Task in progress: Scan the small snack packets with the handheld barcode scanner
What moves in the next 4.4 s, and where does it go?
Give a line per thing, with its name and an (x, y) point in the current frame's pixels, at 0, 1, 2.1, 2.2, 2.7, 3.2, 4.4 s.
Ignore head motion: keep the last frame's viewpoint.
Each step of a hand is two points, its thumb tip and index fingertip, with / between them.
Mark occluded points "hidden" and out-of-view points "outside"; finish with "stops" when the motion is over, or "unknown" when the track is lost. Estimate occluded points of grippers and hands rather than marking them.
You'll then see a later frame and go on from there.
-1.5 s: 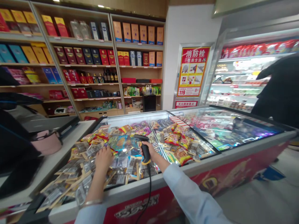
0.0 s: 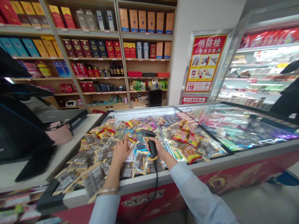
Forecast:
yellow and red snack packet: (130, 142) (121, 139) (120, 138) (120, 138) (120, 139) (119, 139) (123, 140)
left hand: (130, 147)/(128, 135) (128, 142)/(117, 134) (126, 141)/(114, 134) (125, 141)/(114, 134) (125, 140)/(114, 134) (123, 140)/(117, 135) (126, 141)/(120, 135)
right hand: (149, 137)/(148, 141) (148, 140)/(146, 145) (146, 141)/(144, 146) (146, 141)/(144, 146) (147, 141)/(144, 146) (146, 142)/(145, 146) (145, 143)/(145, 146)

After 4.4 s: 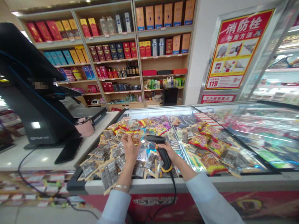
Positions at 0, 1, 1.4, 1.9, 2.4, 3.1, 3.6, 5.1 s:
black and yellow barcode scanner: (163, 152) (210, 145) (249, 150) (250, 155) (254, 156) (259, 156) (194, 143) (162, 146)
yellow and red snack packet: (135, 139) (150, 134) (201, 138) (208, 145) (211, 152) (203, 149) hidden hidden
left hand: (138, 140)/(133, 133) (156, 137)/(149, 128) (202, 141)/(197, 130) (209, 150)/(212, 138) (212, 154)/(214, 140) (203, 145)/(199, 131) (143, 139)/(139, 130) (133, 135)/(125, 128)
right hand: (158, 145)/(157, 148) (206, 134)/(202, 141) (247, 139)/(242, 145) (249, 145)/(243, 148) (255, 148)/(247, 150) (262, 147)/(253, 147) (192, 135)/(189, 138) (158, 138)/(157, 144)

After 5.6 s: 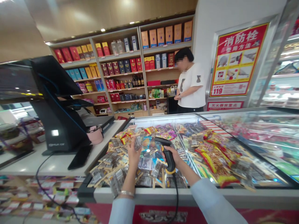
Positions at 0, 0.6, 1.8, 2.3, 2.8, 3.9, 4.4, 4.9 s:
black and yellow barcode scanner: (168, 155) (166, 158) (241, 154) (258, 162) (259, 162) (217, 149) (175, 153) (171, 150)
clear packet of dark snack: (138, 144) (135, 140) (184, 146) (194, 150) (194, 150) (183, 161) hidden hidden
left hand: (140, 147)/(134, 137) (138, 146)/(130, 136) (186, 150)/(178, 139) (199, 157)/(190, 146) (199, 158)/(191, 146) (148, 146)/(146, 141) (142, 150)/(142, 145) (140, 147)/(141, 143)
right hand: (164, 146)/(162, 151) (159, 150)/(160, 155) (235, 142)/(232, 149) (256, 151)/(252, 154) (257, 152)/(252, 154) (214, 139)/(212, 142) (172, 145)/(172, 149) (168, 143)/(168, 147)

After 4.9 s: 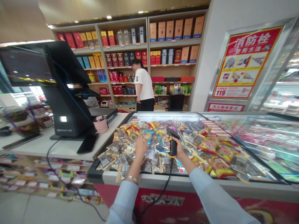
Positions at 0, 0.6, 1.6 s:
black and yellow barcode scanner: (173, 144) (181, 141) (177, 147)
clear packet of dark snack: hidden (135, 141) (143, 131)
left hand: (144, 139)/(145, 135) (139, 143)/(134, 141) (144, 136)/(140, 128)
right hand: (172, 137)/(171, 141) (179, 135)/(179, 139) (173, 139)/(171, 143)

